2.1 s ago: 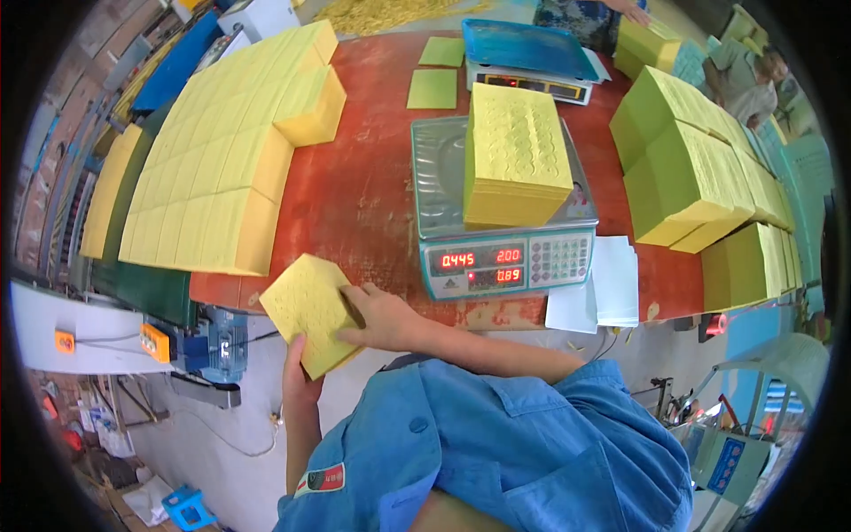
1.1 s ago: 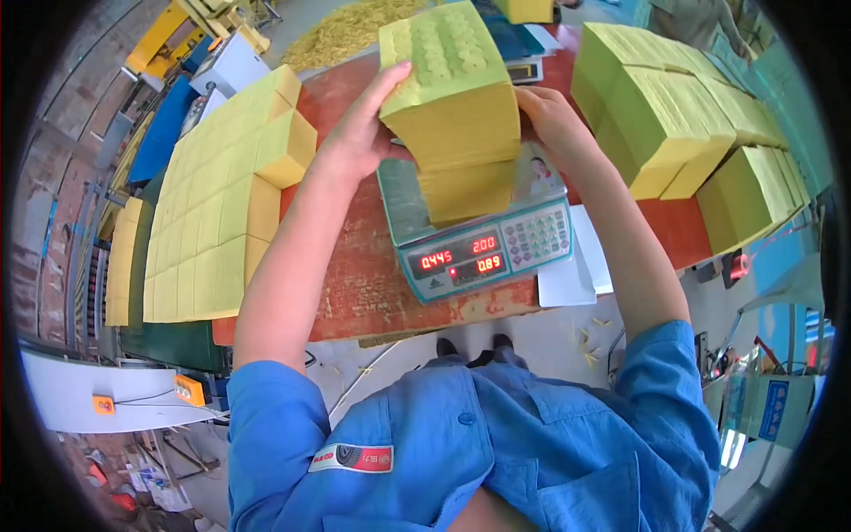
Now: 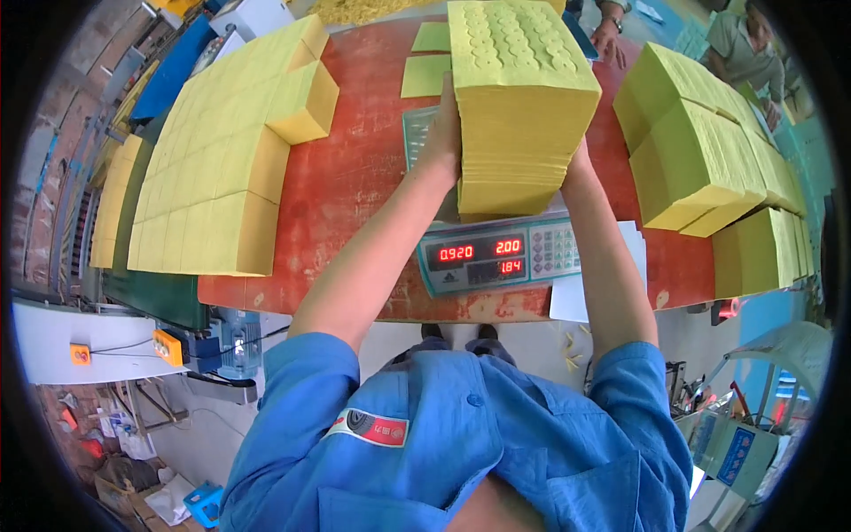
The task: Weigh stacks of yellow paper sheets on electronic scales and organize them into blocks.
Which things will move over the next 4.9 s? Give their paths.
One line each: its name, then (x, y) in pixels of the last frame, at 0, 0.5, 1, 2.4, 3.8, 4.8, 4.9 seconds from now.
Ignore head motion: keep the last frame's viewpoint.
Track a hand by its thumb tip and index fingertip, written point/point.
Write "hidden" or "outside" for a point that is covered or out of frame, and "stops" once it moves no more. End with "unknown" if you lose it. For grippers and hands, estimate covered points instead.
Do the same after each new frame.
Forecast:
thin bunch of yellow paper sheets: (425, 76) (425, 76) (425, 76) (425, 76) (410, 88) (366, 320) (363, 289)
left hand: (446, 74)/(479, 84) (347, 158)/(347, 143) (345, 349)/(348, 337) (361, 133)/(361, 124) (399, 108)/(399, 108) (345, 328)/(353, 333) (337, 297)/(342, 304)
right hand: (548, 99)/(524, 98) (622, 147)/(597, 130) (586, 321)/(561, 315) (441, 338)/(438, 329) (441, 336)/(440, 327) (391, 337)/(389, 321) (408, 309)/(405, 283)

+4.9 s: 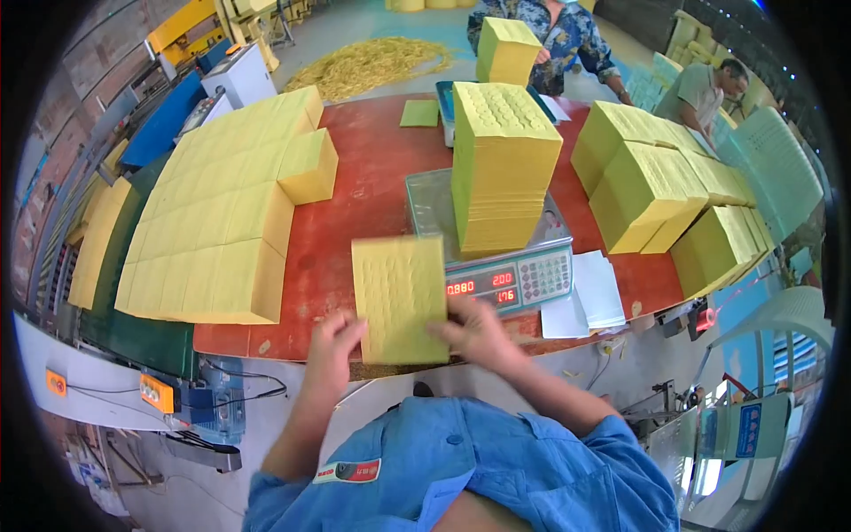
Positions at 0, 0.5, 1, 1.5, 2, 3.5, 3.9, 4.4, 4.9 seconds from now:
thin bunch of yellow paper sheets: (400, 299) (504, 90) (491, 108) (492, 109) hidden hidden hidden hidden hidden
left hand: (361, 324)/(364, 332) (474, 83)/(468, 100) (462, 104)/(456, 120) (461, 108)/(455, 124) (336, 249)/(338, 270) (331, 327)/(331, 309) (360, 239)/(363, 232) (408, 148)/(407, 150) (413, 128)/(413, 131)
right hand: (430, 327)/(424, 307) (540, 96)/(543, 83) (525, 113)/(526, 98) (528, 115)/(530, 98) (587, 252)/(576, 246) (476, 369)/(470, 362) (386, 378)/(371, 363) (390, 364)/(380, 349) (406, 338)/(399, 322)

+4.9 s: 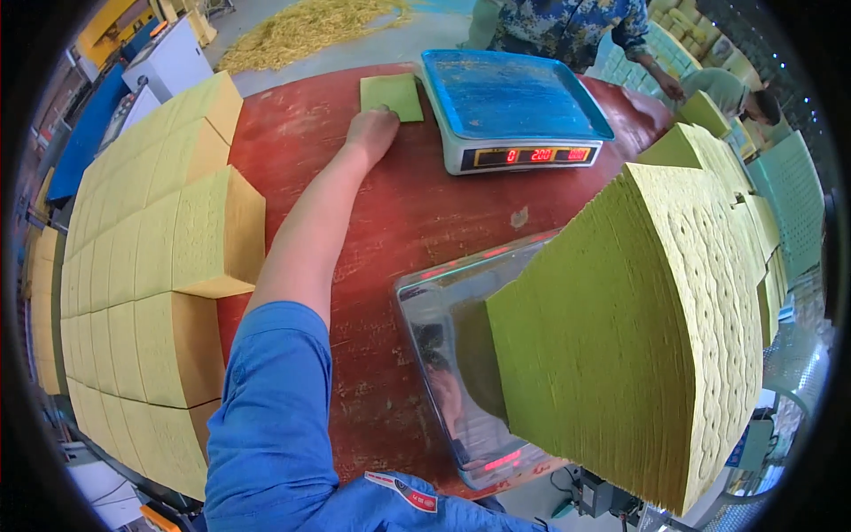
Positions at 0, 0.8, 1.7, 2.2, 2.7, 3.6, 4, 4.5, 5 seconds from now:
thin bunch of yellow paper sheets: (391, 97) (371, 196) (371, 196) (403, 144) (406, 137) outside hidden hidden (765, 387)
left hand: (384, 122)/(384, 126) (361, 212)/(352, 185) (352, 209)/(352, 207) (386, 172)/(385, 172) (402, 161)/(400, 161) outside outside (737, 65)/(700, 59) (623, 88)/(590, 88)
right hand: (416, 456)/(403, 436) (410, 515)/(392, 497) (408, 510)/(392, 495) (402, 493)/(390, 477) (418, 482)/(407, 466) (430, 525)/(423, 519) outside (787, 331)/(786, 273) (744, 303)/(738, 249)

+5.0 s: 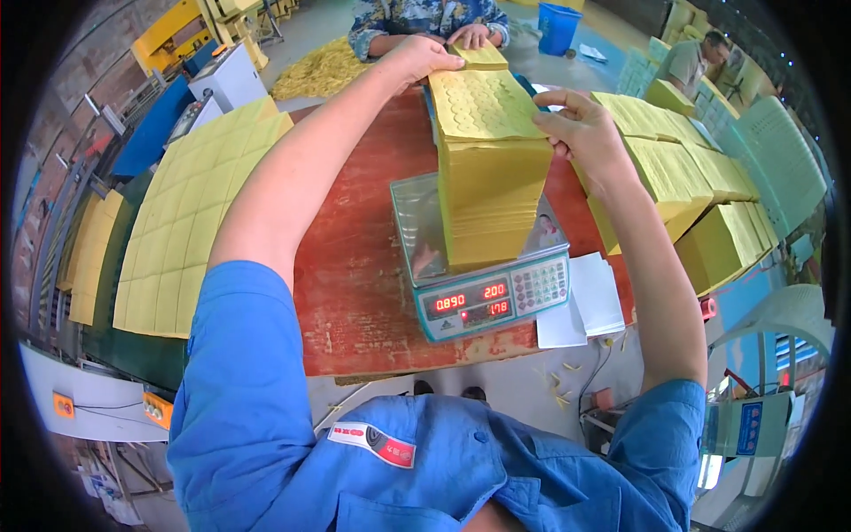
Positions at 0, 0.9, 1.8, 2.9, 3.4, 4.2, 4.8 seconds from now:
left hand: (466, 65)/(454, 70) (435, 77)/(438, 80) (443, 119)/(439, 105) (418, 61)/(407, 60) (487, 70)/(454, 53) (484, 106)/(448, 77) (495, 57)/(447, 45)
right hand: (536, 119)/(537, 105) (542, 133)/(539, 122) (552, 101)/(532, 97) (577, 169)/(558, 159) (583, 225)/(567, 219) (577, 242)/(564, 238) (588, 233)/(574, 226)

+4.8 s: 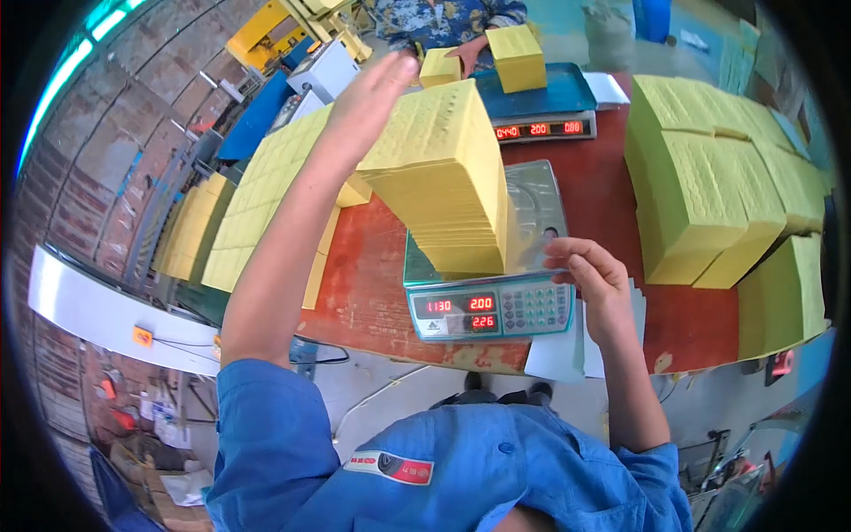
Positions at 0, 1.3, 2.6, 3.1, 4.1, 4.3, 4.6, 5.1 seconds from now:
few yellow paper sheets: hidden (391, 128) (376, 184) (412, 141) stops
few yellow paper sheets: hidden hidden hidden hidden (336, 155) (332, 170) (346, 263) (346, 284)
left hand: (414, 74)/(399, 65) (346, 252)/(362, 249) (402, 181)/(408, 175) (355, 173)/(352, 169) (328, 171)/(330, 168) (327, 178)/(327, 175) (323, 245)/(326, 250) (307, 276)/(313, 263)
right hand: (572, 259)/(557, 249) (389, 151)/(405, 154) (373, 321)/(375, 311) (369, 321)/(372, 316) (364, 339)/(369, 334) (376, 341)/(381, 330) (360, 325)/(353, 274) (369, 290)/(365, 272)

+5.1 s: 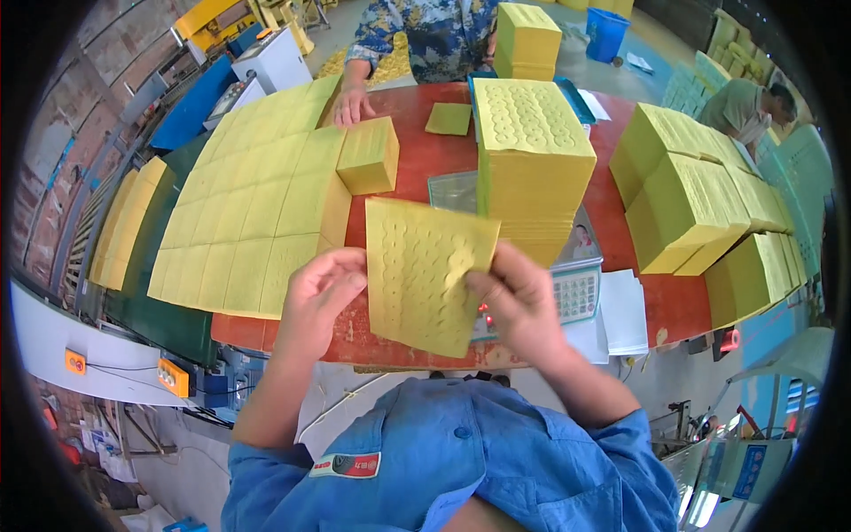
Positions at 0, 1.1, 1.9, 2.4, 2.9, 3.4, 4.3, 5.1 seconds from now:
few yellow paper sheets: (425, 275) (523, 107) (525, 106) (530, 107) hidden hidden hidden hidden
left hand: (354, 269)/(356, 251) (477, 92)/(473, 106) (463, 80)/(451, 86) (471, 76)/(506, 92) (424, 114)/(431, 102) (477, 121)/(480, 101) (422, 243)/(431, 222) (356, 266)/(370, 257)
right hand: (472, 280)/(461, 259) (547, 88)/(555, 69) (560, 86)/(560, 79) (565, 87)/(560, 87) (594, 124)/(584, 118) (594, 148)/(593, 143) (548, 75)/(547, 60) (672, 67)/(658, 65)

